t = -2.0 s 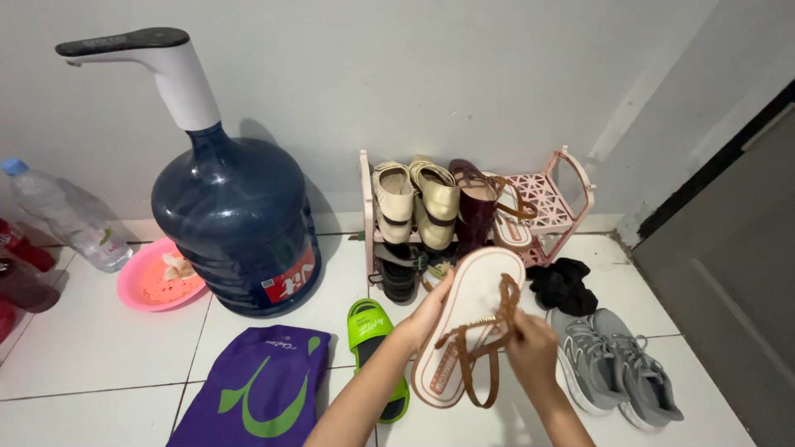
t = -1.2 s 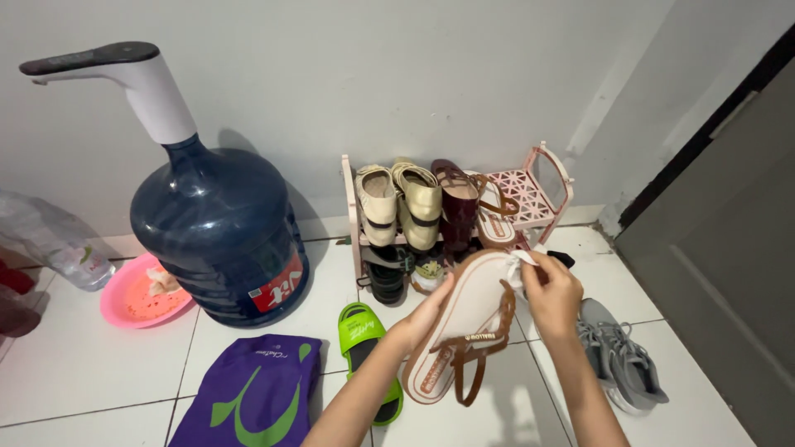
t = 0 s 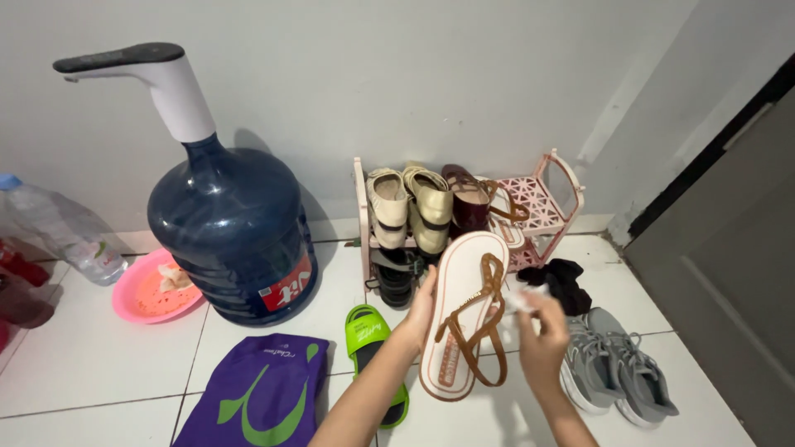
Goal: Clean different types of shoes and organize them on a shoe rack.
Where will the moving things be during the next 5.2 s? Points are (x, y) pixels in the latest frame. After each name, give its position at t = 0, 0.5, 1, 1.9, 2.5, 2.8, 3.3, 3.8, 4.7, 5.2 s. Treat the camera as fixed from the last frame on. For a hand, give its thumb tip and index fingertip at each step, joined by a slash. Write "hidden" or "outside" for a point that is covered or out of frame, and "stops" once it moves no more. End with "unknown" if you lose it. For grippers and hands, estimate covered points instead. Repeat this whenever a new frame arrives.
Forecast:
white sandal with brown straps: (465, 315) (467, 331) (465, 327) (460, 333) (455, 322) (450, 307) (451, 306) (463, 311) (458, 280) (461, 290)
white wipe: (524, 298) (489, 302) (514, 303) (482, 295) (494, 320) (520, 302) (475, 313) (478, 325) (451, 372) (464, 378)
left hand: (433, 263)/(475, 274) (444, 278)/(478, 292) (438, 275)/(471, 285) (438, 279)/(467, 290) (429, 268)/(465, 282) (417, 260)/(464, 267) (415, 260)/(457, 266) (434, 260)/(468, 268) (419, 247)/(462, 246) (419, 249)/(459, 247)
right hand: (527, 311)/(531, 294) (490, 314)/(496, 301) (489, 311)/(502, 312) (482, 320)/(492, 328) (500, 329)/(504, 328) (555, 307)/(542, 309) (466, 347)/(473, 341) (478, 338)/(471, 327) (469, 372)/(457, 353) (481, 390)/(466, 368)

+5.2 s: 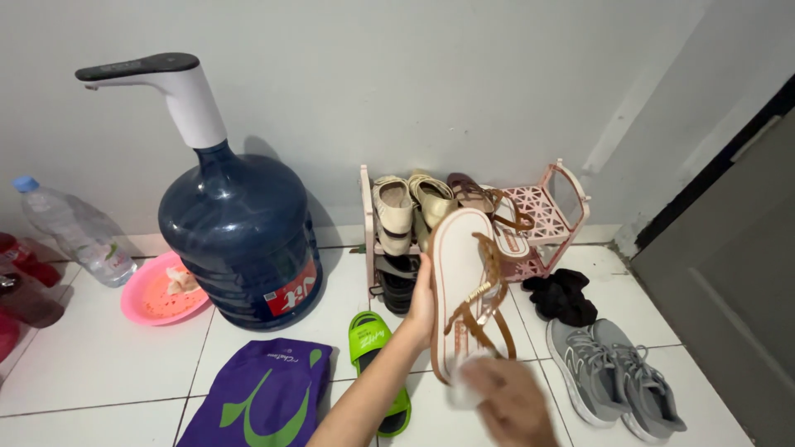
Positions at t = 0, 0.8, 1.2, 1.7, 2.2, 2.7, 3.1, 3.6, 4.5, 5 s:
white sandal with brown straps: (463, 294) (481, 326) (466, 317) (476, 312) (469, 318) (467, 337) (471, 336) (473, 343) (473, 322) (489, 355)
white wipe: (466, 382) (515, 258) (494, 254) (497, 306) (483, 309) (486, 332) (524, 299) (549, 272) (472, 323) (552, 292)
left hand: (422, 252)/(463, 251) (464, 276)/(496, 282) (445, 267)/(475, 270) (446, 260)/(485, 272) (443, 266)/(482, 276) (446, 279)/(479, 293) (452, 278)/(490, 296) (457, 286)/(488, 302) (458, 277)/(488, 297) (500, 309)/(503, 320)
right hand: (483, 395)/(467, 373) (519, 270)/(513, 257) (505, 260)/(499, 253) (491, 319)/(493, 309) (489, 316)/(481, 305) (508, 337)/(491, 324) (539, 315)/(523, 303) (562, 290)/(560, 273) (474, 341)/(471, 334) (557, 299)/(560, 298)

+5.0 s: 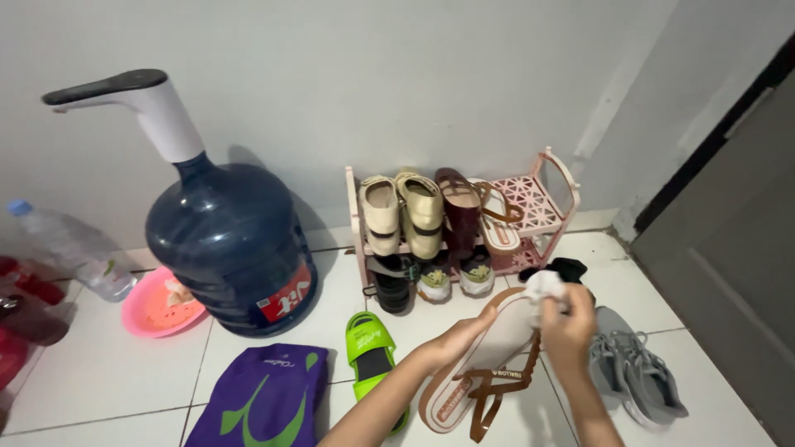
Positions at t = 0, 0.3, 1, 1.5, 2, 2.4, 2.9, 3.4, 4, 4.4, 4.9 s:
white sandal with brown straps: (484, 356) (506, 321) (530, 187) (511, 203) (505, 207) (504, 212) (507, 212) (505, 207) (517, 209) (524, 211) (522, 204)
white wipe: (544, 289) (573, 333) hidden hidden (532, 226) (536, 236) (541, 248) (541, 235) (544, 252) (558, 251) (559, 244)
left hand: (493, 309)/(499, 320) (491, 278)/(514, 287) (510, 232)/(521, 229) (521, 240)/(506, 232) (511, 251)/(503, 244) (513, 260)/(496, 259) (508, 245)/(505, 260) (508, 245)/(509, 253) (508, 248)/(502, 261) (507, 255)/(506, 267) (515, 259)/(509, 260)
right hand: (550, 296)/(552, 295) (586, 314)/(569, 323) (552, 205)/(547, 204) (531, 215)/(531, 212) (523, 218)/(526, 211) (523, 225)/(524, 217) (540, 211)/(532, 217) (521, 232)/(525, 225) (527, 233)/(528, 229) (551, 232)/(552, 230) (551, 227)/(552, 220)

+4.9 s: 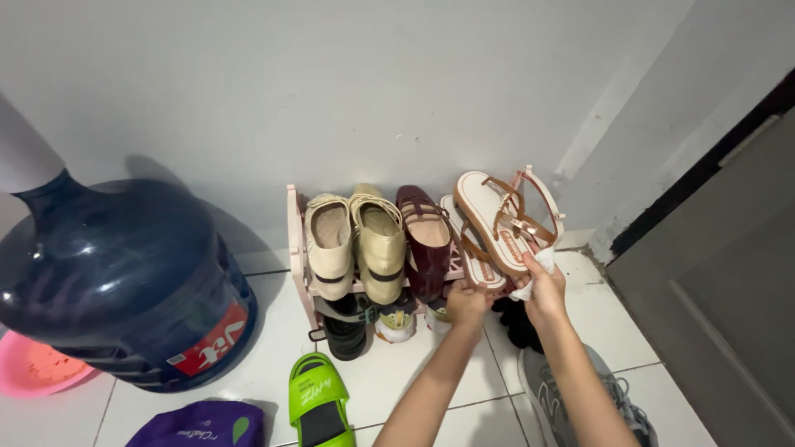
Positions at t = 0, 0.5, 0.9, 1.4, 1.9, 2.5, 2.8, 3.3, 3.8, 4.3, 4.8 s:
white sandal with brown straps: (494, 223) (476, 227) (485, 228) (499, 226) (571, 257) (523, 286) (495, 272) hidden hidden hidden hidden
white sandal with brown straps: (472, 248) (473, 255) (474, 262) (474, 262) (480, 238) (489, 225) (483, 227) (477, 241) stops
white wipe: (534, 273) (507, 268) (524, 273) (538, 284) (627, 320) (546, 315) (510, 289) (518, 302) (519, 314) (474, 385) (455, 413)
left hand: (484, 282)/(477, 282) (484, 283)/(483, 285) (477, 297)/(479, 295) (481, 295)/(481, 298) (488, 273)/(485, 267) (496, 266)/(493, 257) (487, 272)/(484, 263) (485, 285)/(474, 283) (481, 310)/(483, 312) (478, 383)/(467, 373) (433, 378)/(423, 391)
right hand: (526, 254)/(527, 243) (493, 263)/(499, 254) (510, 260)/(513, 257) (528, 260)/(529, 264) (599, 309)/(609, 312) (531, 303)/(537, 307) (496, 284)/(495, 276) (535, 280)/(512, 291) (538, 294)/(521, 298) (479, 380)/(482, 366) (469, 400)/(465, 396)

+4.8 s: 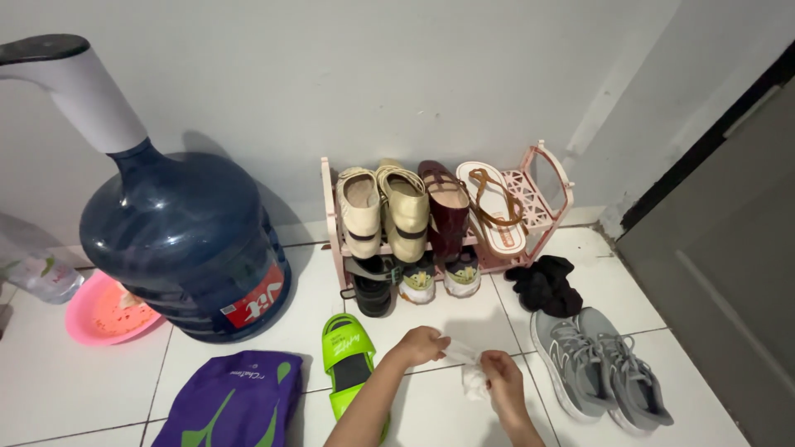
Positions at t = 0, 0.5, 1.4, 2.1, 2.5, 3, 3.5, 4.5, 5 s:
white wipe: (470, 370) (445, 350) (406, 359) (433, 342) (450, 331) hidden hidden hidden hidden
green and black slide: (350, 402) (364, 409) (414, 398) (444, 381) (447, 369) (520, 357) (459, 335) (455, 317) (439, 320)
green and black slide: (349, 354) (343, 357) (384, 348) (462, 300) (442, 293) (388, 389) (379, 432) stops
left hand: (449, 340)/(440, 352) (361, 335)/(358, 336) (397, 362)/(401, 366) (459, 305)/(477, 320) (453, 302)/(459, 298) (406, 362)/(379, 362) (461, 303)/(461, 297) (426, 269)/(471, 284) (413, 267)/(448, 278)
right hand: (482, 358)/(479, 356) (463, 352)/(460, 352) (414, 360)/(413, 358) (453, 334)/(460, 319) (453, 365)/(457, 341) (507, 364)/(509, 364) (481, 332)/(466, 329) (451, 304)/(449, 292) (413, 322)/(427, 293)

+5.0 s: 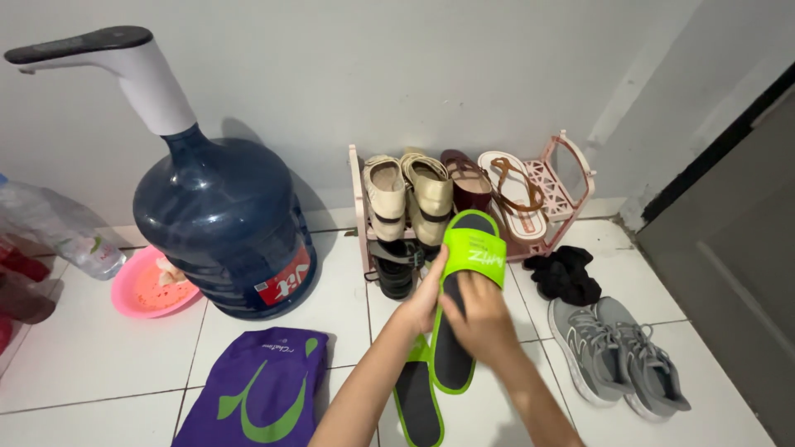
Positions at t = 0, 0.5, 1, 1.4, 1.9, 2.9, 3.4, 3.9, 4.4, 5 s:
white wipe: hidden hidden (458, 320) (486, 237) (512, 282) (465, 261) (543, 254) (480, 299) (477, 293) (483, 290)
green and black slide: (466, 298) (460, 282) (460, 290) (466, 304) (450, 286) (457, 313) (458, 313) (478, 305) (474, 294) (479, 300)
left hand: (443, 246)/(476, 259) (426, 239)/(473, 252) (434, 246)/(480, 258) (455, 261)/(475, 273) (443, 262)/(472, 266) (461, 298)/(472, 296) (451, 260)/(489, 287) (467, 262)/(495, 273) (459, 256)/(491, 268) (460, 259)/(484, 266)
right hand: (442, 297)/(456, 271) (435, 321)/(451, 280) (433, 367)/(456, 321) (444, 294)/(462, 262) (490, 309)/(501, 292) (471, 276)/(470, 263) (532, 272)/(534, 264) (481, 305)/(480, 294) (465, 326)/(471, 293) (474, 304)/(474, 282)

